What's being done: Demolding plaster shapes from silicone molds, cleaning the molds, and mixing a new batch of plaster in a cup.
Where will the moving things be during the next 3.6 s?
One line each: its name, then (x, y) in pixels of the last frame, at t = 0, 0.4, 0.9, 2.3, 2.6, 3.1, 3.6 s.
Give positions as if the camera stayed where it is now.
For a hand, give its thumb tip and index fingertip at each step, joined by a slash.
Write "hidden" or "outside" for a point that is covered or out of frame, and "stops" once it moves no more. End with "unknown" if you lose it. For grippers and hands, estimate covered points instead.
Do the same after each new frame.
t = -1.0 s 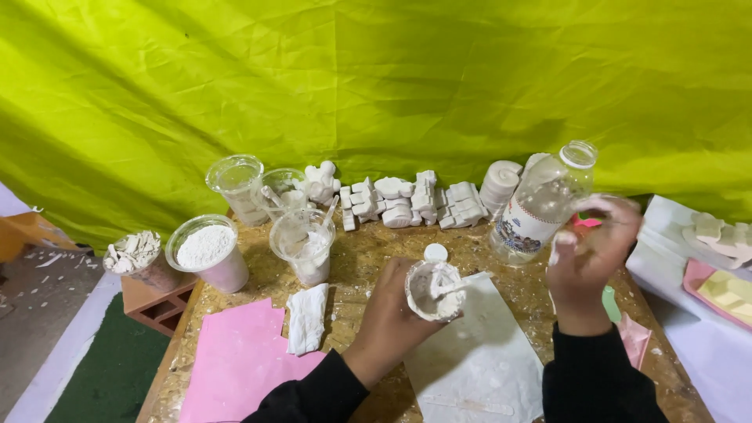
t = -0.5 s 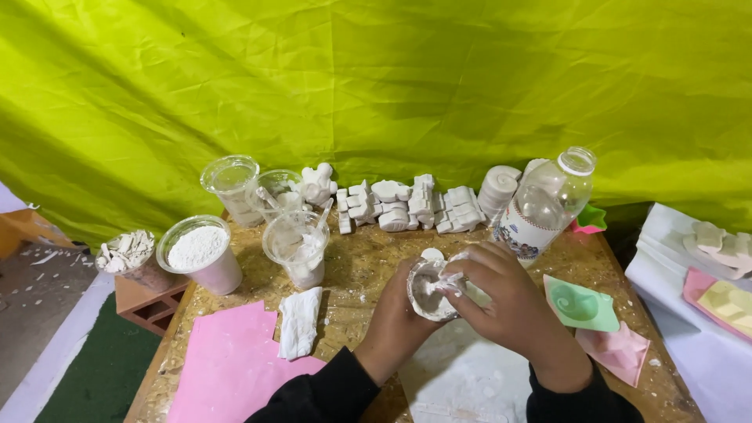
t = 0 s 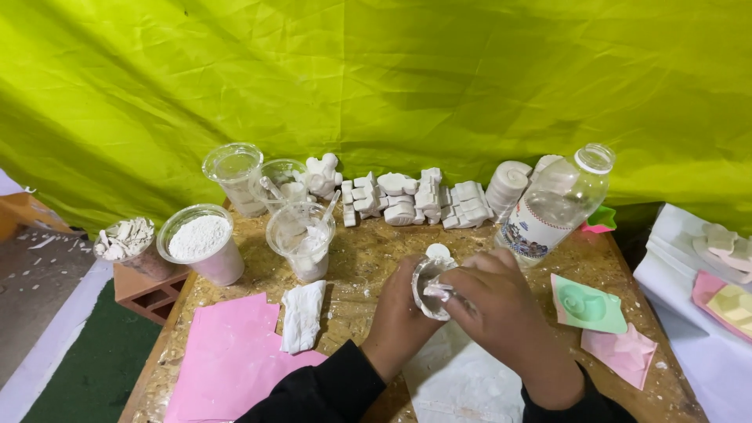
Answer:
small plaster-coated mixing cup: (437, 289) (436, 288) (431, 285) (447, 302) (448, 307) stops
plaster-coated stirring spoon: (439, 290) (445, 291) (446, 282) (463, 282) (465, 276) (460, 279) (453, 291)
left hand: (459, 303)/(441, 272) (456, 304)/(440, 277) (448, 296)/(432, 262) (468, 334)/(459, 275) (456, 340)/(440, 247) (451, 297)/(455, 286) (450, 295)/(450, 291)
right hand: (443, 294)/(444, 284) (448, 298)/(437, 292) (448, 291)/(444, 280) (465, 291)/(457, 283) (461, 289)/(453, 267) (470, 283)/(468, 253) (295, 188)/(296, 186)

